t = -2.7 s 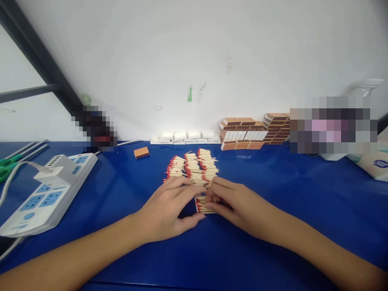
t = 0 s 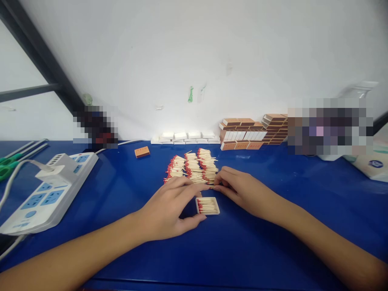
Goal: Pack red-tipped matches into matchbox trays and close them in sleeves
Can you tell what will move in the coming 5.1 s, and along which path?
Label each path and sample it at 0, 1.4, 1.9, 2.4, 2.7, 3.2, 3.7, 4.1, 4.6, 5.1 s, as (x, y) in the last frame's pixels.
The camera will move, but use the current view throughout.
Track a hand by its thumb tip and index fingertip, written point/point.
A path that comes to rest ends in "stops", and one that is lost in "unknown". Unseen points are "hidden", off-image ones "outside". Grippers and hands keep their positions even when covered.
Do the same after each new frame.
small bunch of red-tipped matches: (211, 187) (206, 197) (205, 201) (204, 203) hidden hidden hidden hidden hidden hidden
right hand: (216, 186)/(221, 189) (214, 195)/(219, 201) (210, 201)/(217, 206) (206, 206)/(214, 208) (208, 204)/(211, 208) (211, 201)/(210, 205) (238, 154)/(238, 157) (269, 116)/(277, 117) (269, 114)/(280, 117) (266, 117)/(276, 117)

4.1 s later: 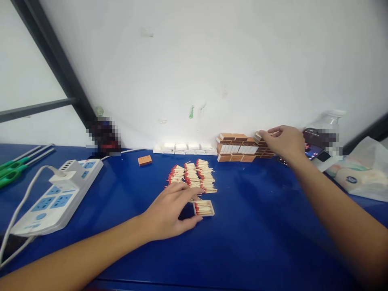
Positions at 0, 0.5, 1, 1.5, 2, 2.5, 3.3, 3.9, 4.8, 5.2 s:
white matchbox tray: (204, 209) (204, 211) (203, 210) (203, 211) (202, 211) (201, 202) (200, 193) (202, 190) hidden hidden
orange matchbox sleeve: (261, 134) (260, 134) (260, 135) (260, 136) (264, 130) (223, 181) (217, 190) (218, 189) (204, 197) (160, 158)
left hand: (200, 217)/(204, 192) (202, 222)/(206, 195) (202, 221)/(205, 195) (202, 221)/(206, 195) (202, 220)/(205, 194) (199, 210)/(201, 187) (198, 203)/(197, 180) (197, 200)/(196, 177) (199, 206)/(202, 181) (159, 161)/(156, 156)
right hand: (260, 133)/(267, 134) (260, 131)/(270, 134) (258, 134)/(267, 134) (260, 133)/(265, 136) (265, 131)/(272, 134) (227, 179)/(231, 183) (223, 198)/(217, 184) (223, 199)/(217, 183) (213, 214)/(204, 188) (218, 195)/(212, 190)

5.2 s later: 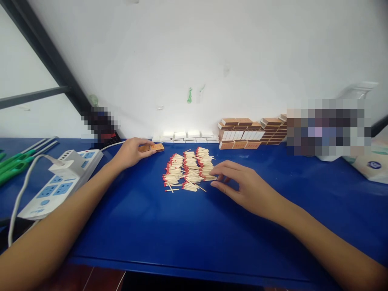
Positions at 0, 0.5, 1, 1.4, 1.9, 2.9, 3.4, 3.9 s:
orange matchbox sleeve: (157, 147) (154, 147) (147, 148) stops
left hand: (156, 150)/(154, 145) (154, 151)/(152, 143) (147, 150)/(142, 140) (148, 150)/(146, 142) (154, 151)/(151, 142) (149, 151)/(144, 139) (157, 152)/(153, 141) (164, 157)/(164, 147)
right hand: (215, 183)/(209, 178) (218, 181)/(214, 181) (219, 179)/(215, 180) (218, 181)/(215, 183) (216, 182)/(212, 183) (219, 173)/(217, 175) (206, 136)/(206, 133) (209, 137)/(209, 140)

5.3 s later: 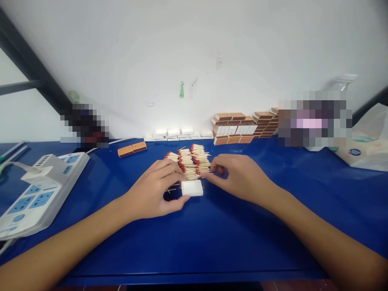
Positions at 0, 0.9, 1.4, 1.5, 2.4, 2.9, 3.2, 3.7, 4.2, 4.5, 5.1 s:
white matchbox tray: (192, 188) (188, 182) (190, 206) (191, 212) (188, 202) (188, 202) (188, 201) (188, 196) stops
small bunch of red-tipped matches: hidden hidden hidden hidden (192, 184) (191, 185) (192, 184) (196, 182) (199, 179) (188, 196) (188, 198)
left hand: (188, 196)/(189, 184) (185, 190)/(183, 180) (186, 213)/(184, 202) (185, 218)/(182, 208) (185, 209)/(180, 200) (185, 209)/(181, 200) (185, 209)/(181, 200) (185, 204)/(180, 195) stops
right hand: (204, 173)/(217, 177) (209, 177)/(213, 180) (195, 185)/(198, 187) (191, 190)/(195, 188) (196, 184)/(199, 181) (195, 184)/(197, 184) (195, 184)/(200, 183) (197, 184)/(203, 182) (201, 179)/(205, 181) (189, 193)/(194, 193) (197, 193)/(200, 198)

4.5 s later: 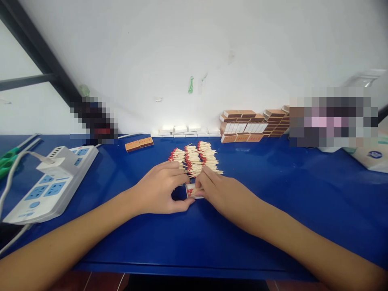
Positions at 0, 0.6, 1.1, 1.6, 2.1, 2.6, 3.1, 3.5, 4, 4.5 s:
small bunch of red-tipped matches: hidden hidden hidden hidden (213, 173) (214, 174) (215, 177) (205, 175) (195, 189) (196, 190)
right hand: (195, 189)/(200, 189) (204, 190)/(206, 194) (197, 191)/(205, 194) (210, 171)/(216, 176) (216, 174)/(220, 176) (218, 174)/(223, 179) (219, 175)/(225, 181) (210, 174)/(214, 180) (202, 187)/(203, 189) (203, 186)/(208, 191)

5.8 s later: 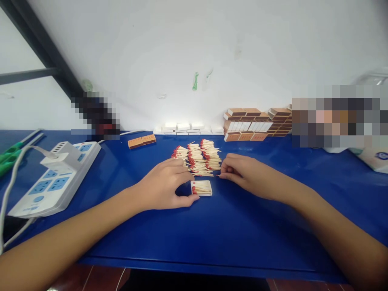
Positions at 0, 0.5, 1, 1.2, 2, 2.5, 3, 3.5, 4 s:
small bunch of red-tipped matches: hidden hidden hidden hidden (211, 168) (215, 162) (214, 157) (201, 170) (199, 175)
left hand: (199, 195)/(192, 185) (199, 197)/(194, 185) (198, 196)/(193, 185) (198, 195)/(193, 184) (197, 194)/(193, 183) (198, 193)/(193, 183) (198, 193)/(192, 182) (203, 195)/(193, 178) (198, 177)/(193, 181)
right hand: (221, 173)/(227, 178) (210, 175)/(210, 176) (208, 175)/(213, 177) (211, 174)/(215, 177) (217, 168)/(221, 172) (222, 162)/(224, 166) (220, 157)/(222, 159) (207, 171)/(210, 173) (202, 175)/(207, 175)

